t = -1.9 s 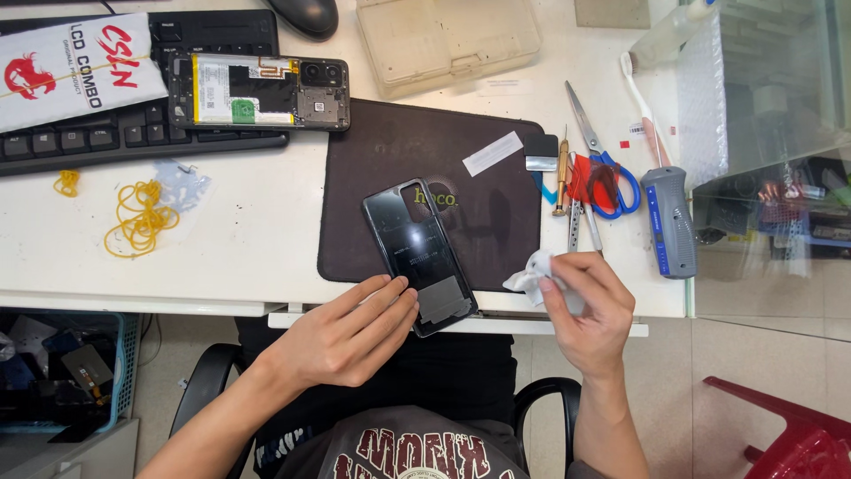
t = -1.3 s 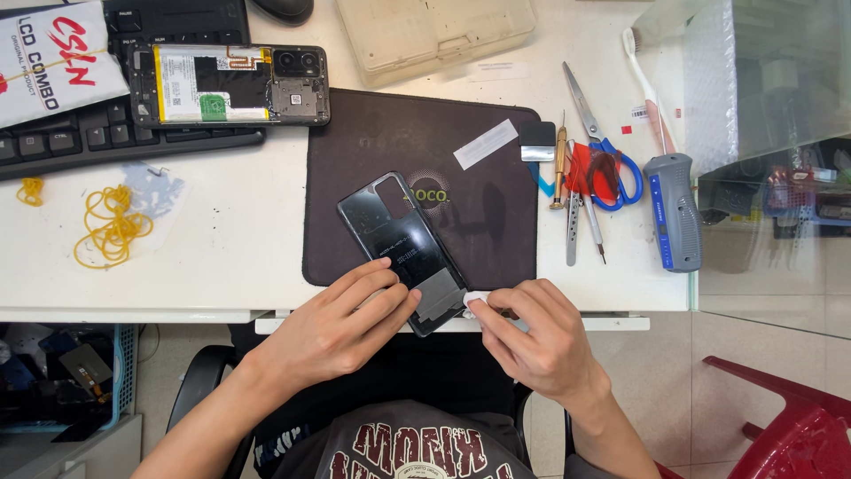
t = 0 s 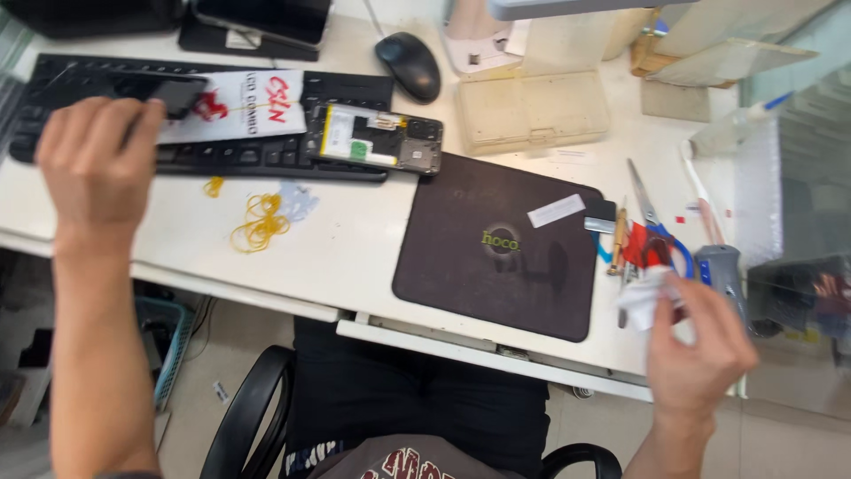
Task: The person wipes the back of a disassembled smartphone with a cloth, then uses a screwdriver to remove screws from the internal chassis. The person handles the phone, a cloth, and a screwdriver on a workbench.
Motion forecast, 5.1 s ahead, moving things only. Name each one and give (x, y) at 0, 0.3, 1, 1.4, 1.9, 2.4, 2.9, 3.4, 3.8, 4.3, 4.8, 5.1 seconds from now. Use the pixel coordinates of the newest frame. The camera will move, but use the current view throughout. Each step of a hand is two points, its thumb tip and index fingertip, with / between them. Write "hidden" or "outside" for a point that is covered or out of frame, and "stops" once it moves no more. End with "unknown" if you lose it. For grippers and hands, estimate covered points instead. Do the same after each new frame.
crumpled white cloth: (646, 298) (706, 259) (689, 263) (649, 287) (644, 297) (644, 297) (644, 297) (644, 297) (644, 297) (644, 297) hidden hidden
opened smartphone with exposed battery: (375, 138) (375, 138) (388, 158) (479, 246) (494, 256) (477, 259) (478, 264) (476, 268) (474, 270) (474, 271) (468, 256) (461, 248)
grey and blue electric screwdriver: (721, 273) (721, 273) (721, 273) (721, 273) (703, 269) (723, 359) (608, 309) (603, 308) (600, 302) (606, 299) (616, 296) (618, 305)
left hand: (149, 115)/(151, 110) (225, 174)/(200, 134) (359, 196)/(382, 126) (454, 288)/(475, 218) (491, 298)/(485, 228) (463, 314)/(457, 244) (466, 320)/(461, 251) (466, 324)/(460, 255) (464, 324)/(459, 256) (465, 324)/(459, 255) (447, 303)/(456, 241) (434, 282)/(454, 228)
right hand: (658, 292)/(666, 269) (748, 306)/(756, 280) (686, 288)/(720, 263) (668, 309)/(670, 285) (685, 285)/(728, 257) (693, 357)/(735, 343) (595, 324)/(614, 293) (587, 325)/(609, 292) (580, 321)/(604, 287) (593, 319)/(612, 282) (602, 318)/(612, 276) (605, 328)/(614, 287)

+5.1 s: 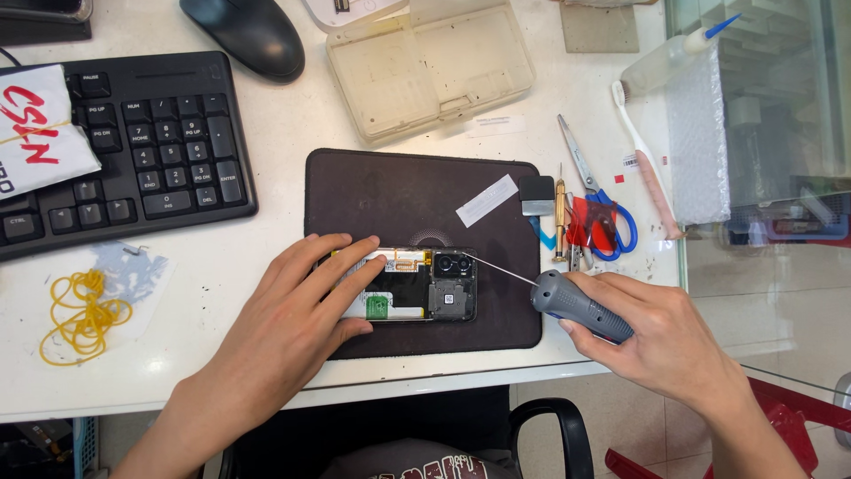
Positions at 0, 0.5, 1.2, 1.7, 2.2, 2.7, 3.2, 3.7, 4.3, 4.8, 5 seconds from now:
grey and blue electric screwdriver: (581, 306) (584, 307) (583, 302) (577, 300) (580, 297) (585, 286) (591, 285) (597, 279) stops
left hand: (368, 331)/(379, 259) (368, 327)/(381, 258) (368, 327)/(379, 261) (368, 327)/(378, 258) (368, 327)/(379, 259) (371, 326)/(379, 257) (387, 320)/(397, 255) (452, 264)/(460, 257) (463, 256)/(452, 255) (463, 266)/(454, 249) (468, 239)/(459, 228)
right hand: (568, 327)/(572, 276) (572, 325)/(573, 276) (571, 322)/(569, 272) (567, 320)/(566, 272) (569, 318)/(565, 268) (575, 307)/(572, 260) (578, 306)/(581, 256) (581, 297)/(592, 251) stops

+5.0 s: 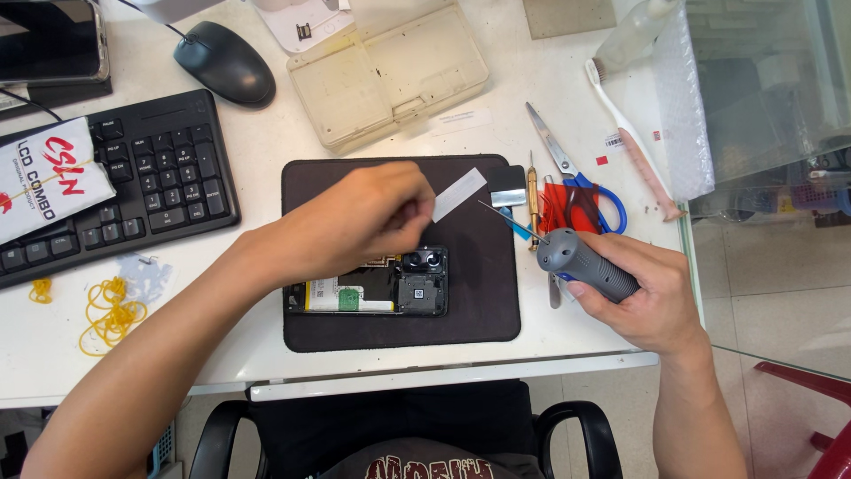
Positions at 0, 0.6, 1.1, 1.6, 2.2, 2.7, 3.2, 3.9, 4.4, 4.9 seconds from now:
grey and blue electric screwdriver: (586, 265) (566, 291) (565, 287) (565, 290) (564, 287) (563, 288) (565, 283) (564, 296) stops
left hand: (420, 228)/(413, 219) (415, 322)/(412, 246) stops
right hand: (569, 284)/(578, 238) (563, 315)/(556, 266) (563, 312)/(557, 266) (564, 315)/(553, 268) (562, 314)/(554, 269) (560, 314)/(551, 267) (561, 311)/(553, 265) (561, 321)/(547, 273) stops

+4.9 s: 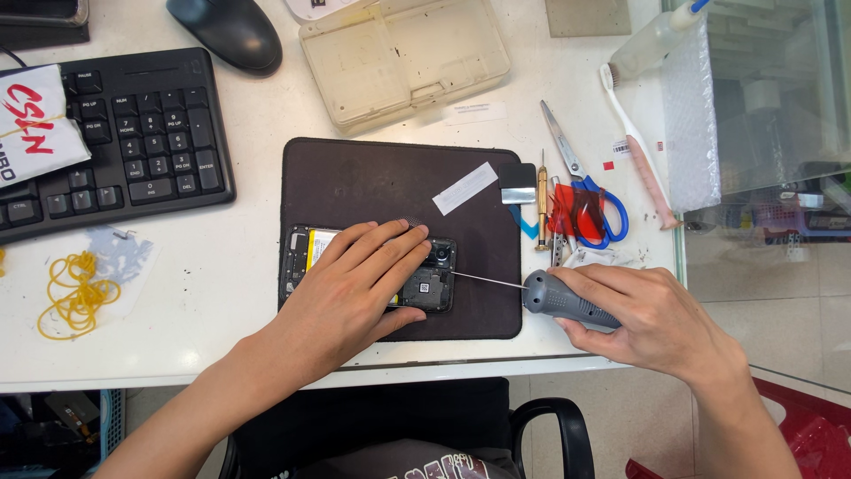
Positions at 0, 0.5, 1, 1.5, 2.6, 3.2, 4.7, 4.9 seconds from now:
grey and blue electric screwdriver: (570, 298) (572, 308) (573, 313) (573, 318) (571, 321) (570, 327) (591, 323) (608, 327)
left hand: (422, 320)/(425, 250) (422, 319)/(425, 248) (422, 319)/(425, 248) (423, 320)/(424, 250) (423, 321)/(424, 250) (425, 321)/(426, 251) (179, 275)/(161, 229) (254, 290)/(244, 246)
right hand: (564, 324)/(555, 278) (568, 334)/(557, 288) (568, 336)/(555, 291) (569, 341)/(553, 295) (566, 345)/(552, 300) (566, 350)/(550, 304) (578, 336)/(596, 292) (597, 339)/(605, 289)

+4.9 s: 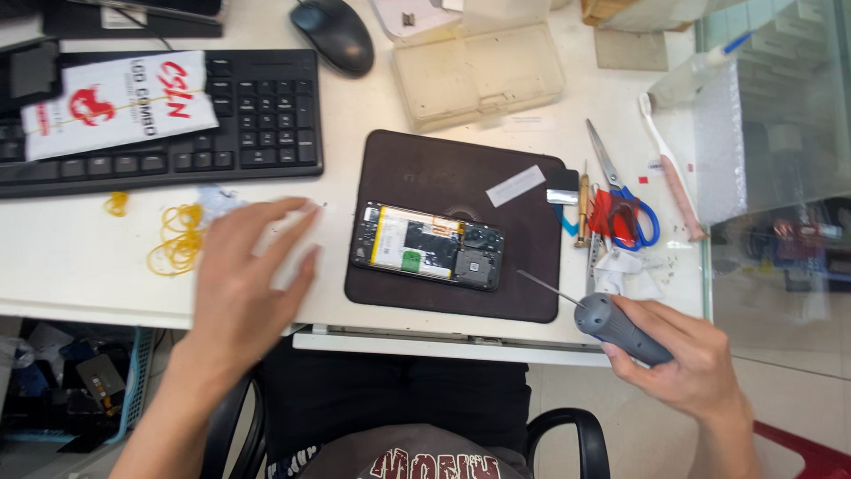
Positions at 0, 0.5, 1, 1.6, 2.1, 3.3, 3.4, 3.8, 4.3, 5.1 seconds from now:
grey and blue electric screwdriver: (620, 329) (600, 319) (593, 324) (605, 362) (554, 355) (544, 353) (545, 353) (542, 354) (545, 353) (551, 344)
left hand: (314, 255)/(317, 212) (446, 292)/(467, 267) (443, 290)/(467, 269) (432, 287)/(436, 221) (439, 287)/(454, 241) (477, 329)/(518, 290) (476, 330)/(517, 291) (477, 328)/(516, 291) (474, 329)/(514, 288) (449, 279)/(451, 222)
right hand: (609, 340)/(619, 293) (595, 341)/(584, 297) (591, 346)/(576, 302) (592, 375)/(603, 325) (541, 362)/(565, 316) (529, 359)/(553, 313) (529, 359)/(552, 313) (528, 361)/(550, 313) (529, 360)/(551, 314) (536, 343)/(564, 323)

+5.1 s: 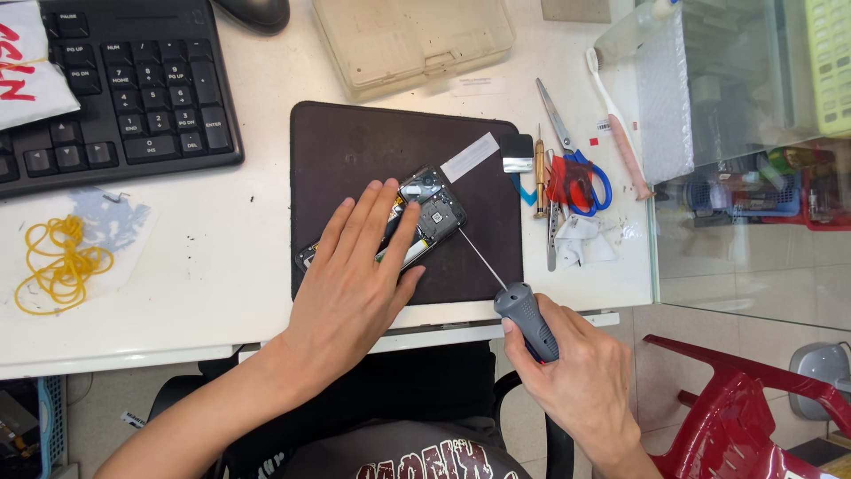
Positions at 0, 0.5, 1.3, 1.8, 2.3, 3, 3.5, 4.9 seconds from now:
grey and blue electric screwdriver: (527, 321) (517, 323) (514, 325) (508, 335) (492, 352) (467, 376) (465, 381) (469, 376)
left hand: (418, 269)/(415, 206) (418, 272)/(431, 223) (418, 272)/(430, 223) (384, 309)/(386, 235) (386, 318)/(387, 239) (365, 342)/(382, 247) stops
right hand: (513, 322)/(537, 297) (503, 325)/(528, 301) (500, 329)/(524, 304) (493, 339)/(514, 312) (477, 355)/(494, 329) (454, 386)/(467, 350) (452, 392)/(466, 354) (456, 386)/(471, 350)

